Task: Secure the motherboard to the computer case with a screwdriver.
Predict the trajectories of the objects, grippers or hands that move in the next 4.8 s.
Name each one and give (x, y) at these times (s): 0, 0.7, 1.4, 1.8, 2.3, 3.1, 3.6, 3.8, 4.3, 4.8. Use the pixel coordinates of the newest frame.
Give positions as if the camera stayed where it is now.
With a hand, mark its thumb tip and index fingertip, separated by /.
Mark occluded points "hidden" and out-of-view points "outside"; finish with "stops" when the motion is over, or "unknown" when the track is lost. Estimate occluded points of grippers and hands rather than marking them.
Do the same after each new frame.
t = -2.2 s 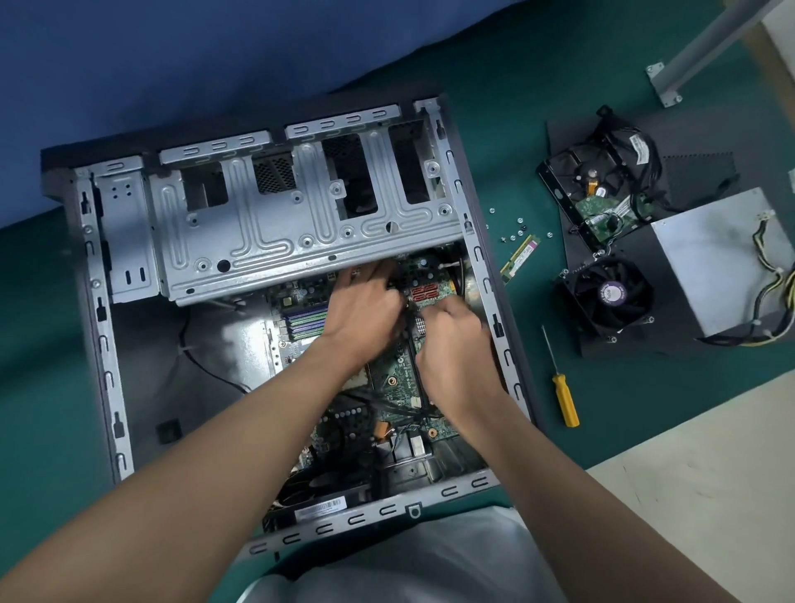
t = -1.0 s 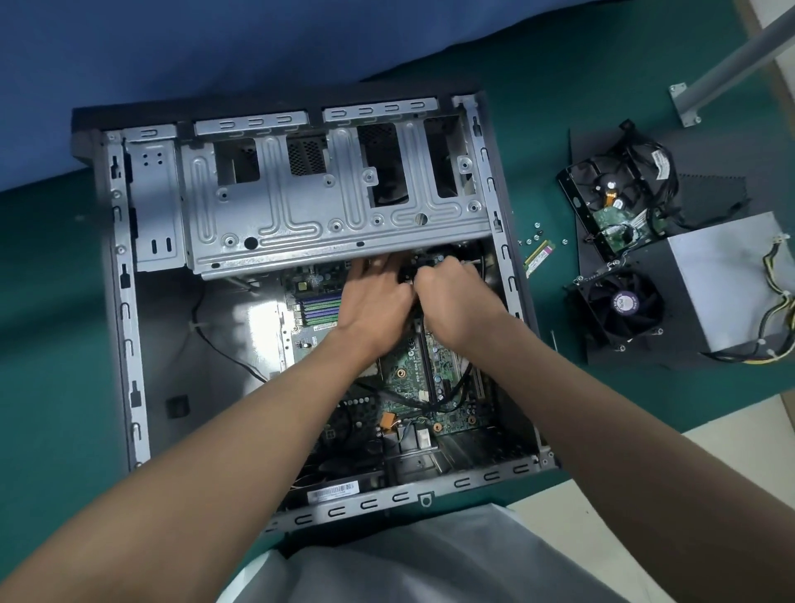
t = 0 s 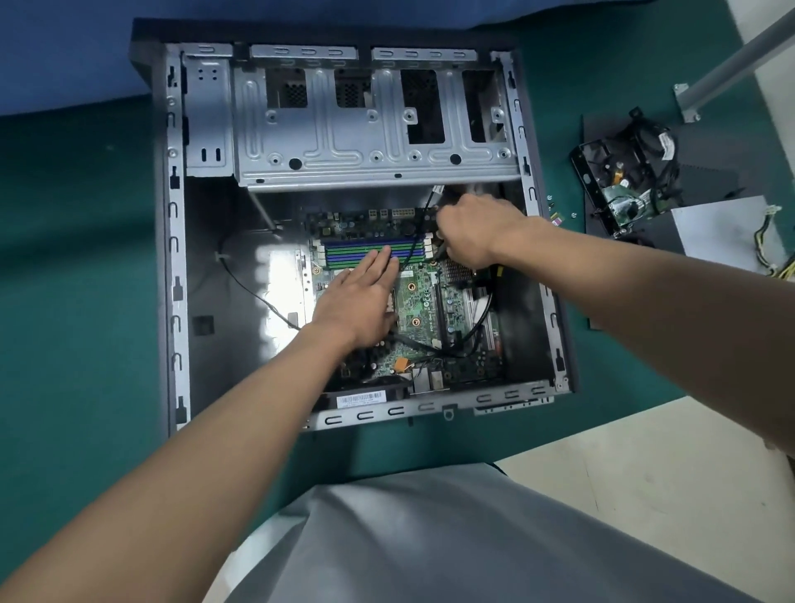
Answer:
right hand: (455, 232)/(452, 231) (447, 231)/(449, 229) (451, 238)/(452, 239) (448, 236)/(449, 228) (438, 231)/(448, 229) (433, 227)/(444, 214) (438, 235)/(444, 210) (444, 224)/(446, 213) (440, 226)/(449, 219) (445, 236)/(441, 214)

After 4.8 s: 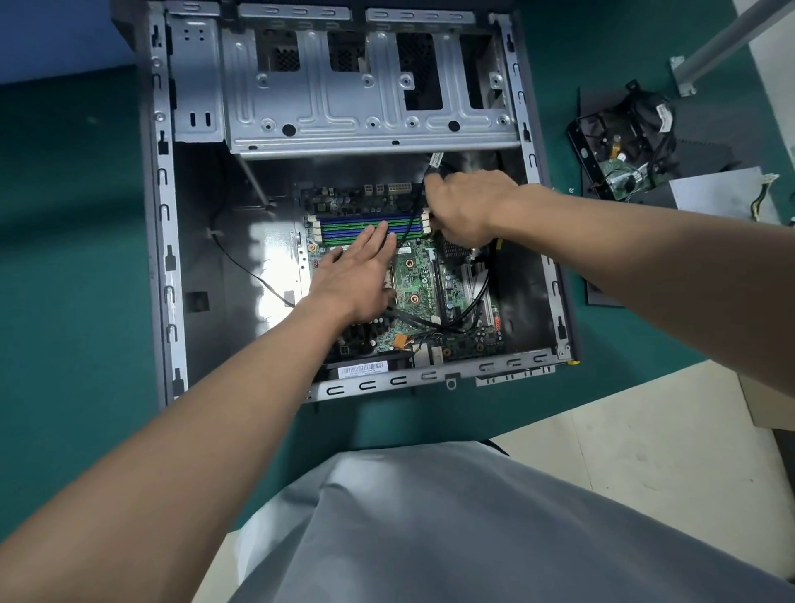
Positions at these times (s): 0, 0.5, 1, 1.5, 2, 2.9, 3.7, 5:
slim silver screwdriver: hidden hidden hidden hidden hidden (549, 243) (693, 161) (345, 266)
thin black cable: (248, 272) (248, 272) (248, 272) (248, 272) (248, 272) (248, 272) (248, 272) (234, 261)
left hand: (394, 289)/(391, 224) (394, 289)/(391, 224) (395, 289)/(392, 225) (394, 289)/(391, 225) (392, 290)/(391, 225) (427, 274)/(401, 234) (467, 212)/(467, 197) (311, 319)/(318, 320)
right hand: (443, 209)/(439, 187) (445, 209)/(450, 212) (447, 202)/(446, 204) (439, 206)/(434, 206) (435, 222)/(433, 214) (538, 257)/(543, 254) (624, 138)/(634, 160) (334, 296)/(339, 293)

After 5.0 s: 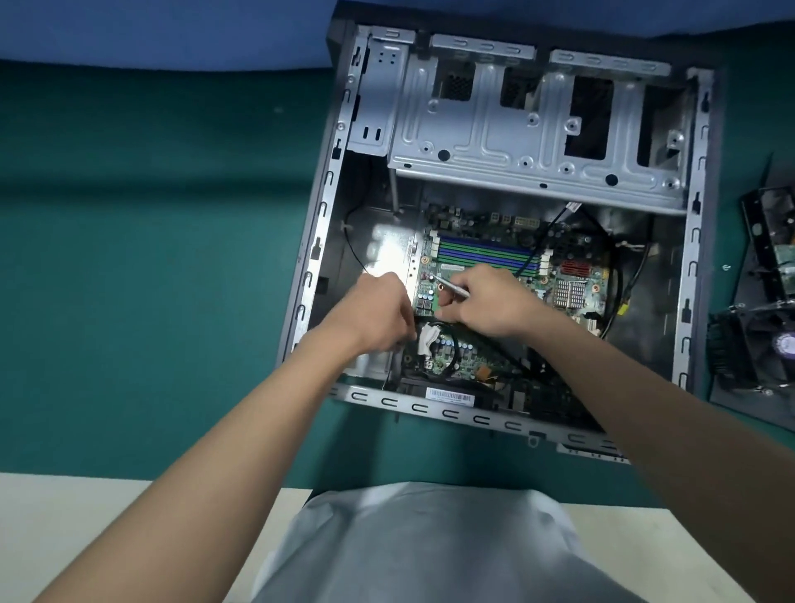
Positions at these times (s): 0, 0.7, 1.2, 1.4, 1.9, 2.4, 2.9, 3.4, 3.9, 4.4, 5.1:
slim silver screwdriver: (453, 287) (458, 277) (431, 333) hidden hidden hidden hidden hidden hidden hidden hidden
thin black cable: (355, 255) (366, 269) stops
left hand: (408, 328)/(414, 331) (410, 358)/(412, 348) (407, 350)/(409, 341) (402, 346)/(406, 339) (399, 343)/(406, 338) (395, 336)/(404, 329) (396, 336)/(402, 337) (401, 333)/(399, 334) (398, 337)/(402, 335) (395, 334)/(404, 331) (400, 338)/(403, 327)
right hand: (435, 312)/(441, 311) (438, 287)/(442, 300) (447, 323)/(450, 340) (425, 336)/(430, 340) (417, 344)/(421, 347) (413, 345)/(416, 350) (413, 342)/(417, 346) (413, 343)/(414, 351) (416, 339)/(417, 348) (415, 341)/(420, 350) (405, 340)/(422, 347)

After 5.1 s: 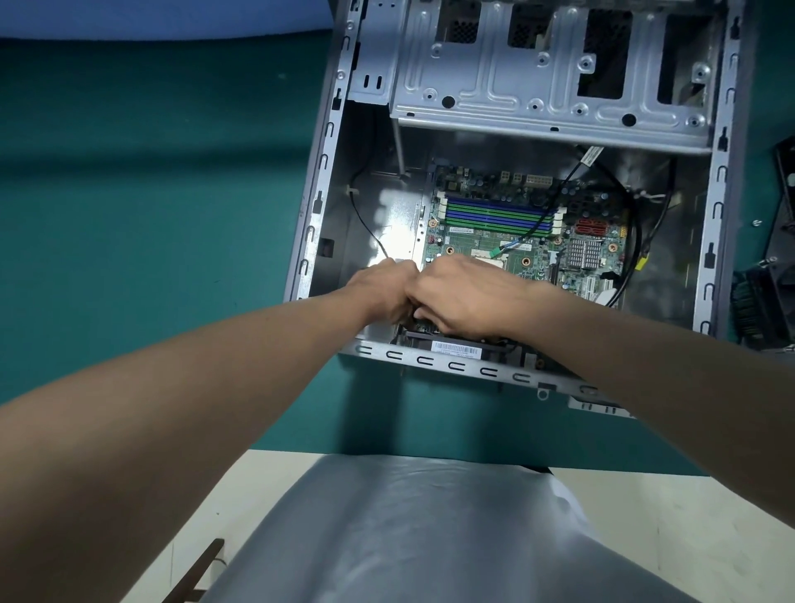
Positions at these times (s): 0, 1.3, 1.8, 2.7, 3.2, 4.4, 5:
thin black cable: (373, 235) hidden (389, 241) stops
left hand: (408, 303)/(411, 293) (385, 239)/(384, 233) (366, 204)/(375, 194) (370, 209)/(368, 208) stops
right hand: (412, 301)/(429, 308) (403, 291)/(436, 300) (390, 284)/(426, 294) (385, 302)/(408, 289) (387, 289)/(412, 293) (398, 297)/(399, 291) (403, 292)/(410, 283)

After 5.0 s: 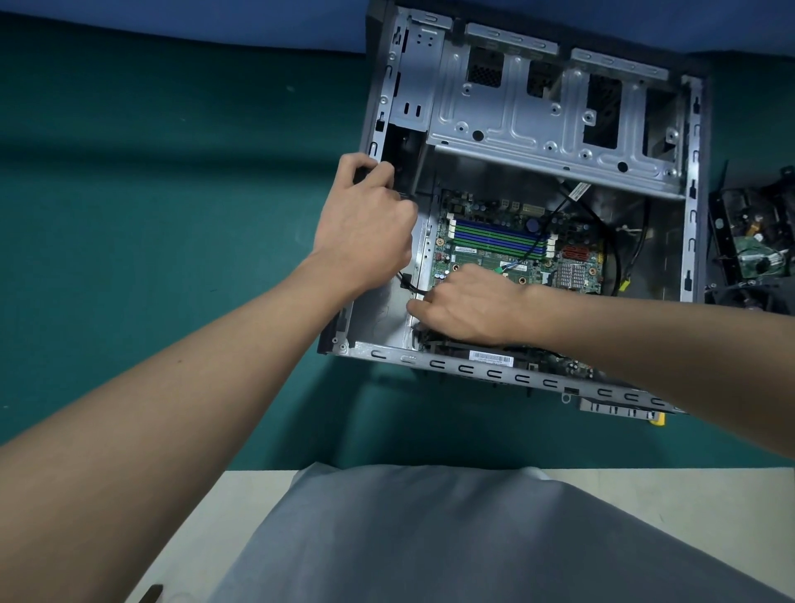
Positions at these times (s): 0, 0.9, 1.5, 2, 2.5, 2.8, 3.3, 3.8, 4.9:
slim silver screwdriver: hidden hidden hidden hidden (789, 247) (725, 271) (629, 290) (701, 287) (726, 288)
left hand: (400, 222)/(392, 225) (399, 224)/(390, 227) (397, 223)/(387, 230) (397, 220)/(404, 198) (671, 213)/(654, 160) (679, 227)/(654, 166) (658, 222)/(654, 165) (667, 219)/(671, 174) (682, 266)/(689, 258)
right hand: (425, 305)/(429, 297) (427, 314)/(433, 316) (416, 317)/(440, 318) (469, 265)/(472, 282) (785, 247)/outside (684, 281)/(701, 280) (642, 305)/(627, 293) (675, 279)/(672, 282) (690, 269)/(697, 257)

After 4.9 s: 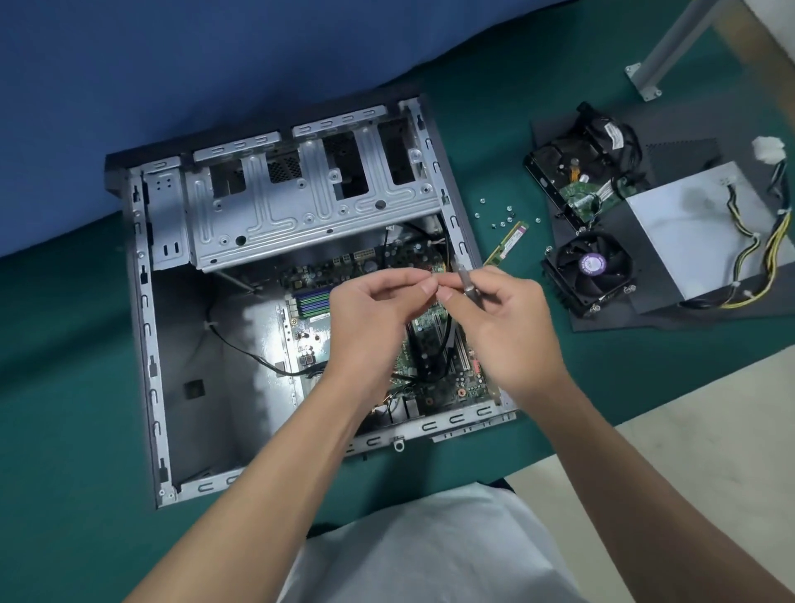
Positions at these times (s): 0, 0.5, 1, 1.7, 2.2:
slim silver screwdriver: (472, 292) (517, 271) (517, 270) (544, 283) (550, 282)
thick black cable bundle: (416, 378) (448, 352) (355, 303) (401, 325) (401, 325)
thin black cable: (248, 354) (248, 354) (254, 345) (259, 331) (259, 331)
small silver screw: (436, 281) (517, 245) (516, 241) (548, 253) (551, 252)
left hand: (436, 285)/(436, 277) (460, 397)/(465, 396) (408, 350)/(416, 350) (460, 390)/(465, 389) (458, 388)/(455, 386)
right hand: (440, 287)/(430, 280) (486, 277)/(477, 276) (485, 277)/(475, 276) (514, 284)/(503, 286) (521, 286)/(509, 288)

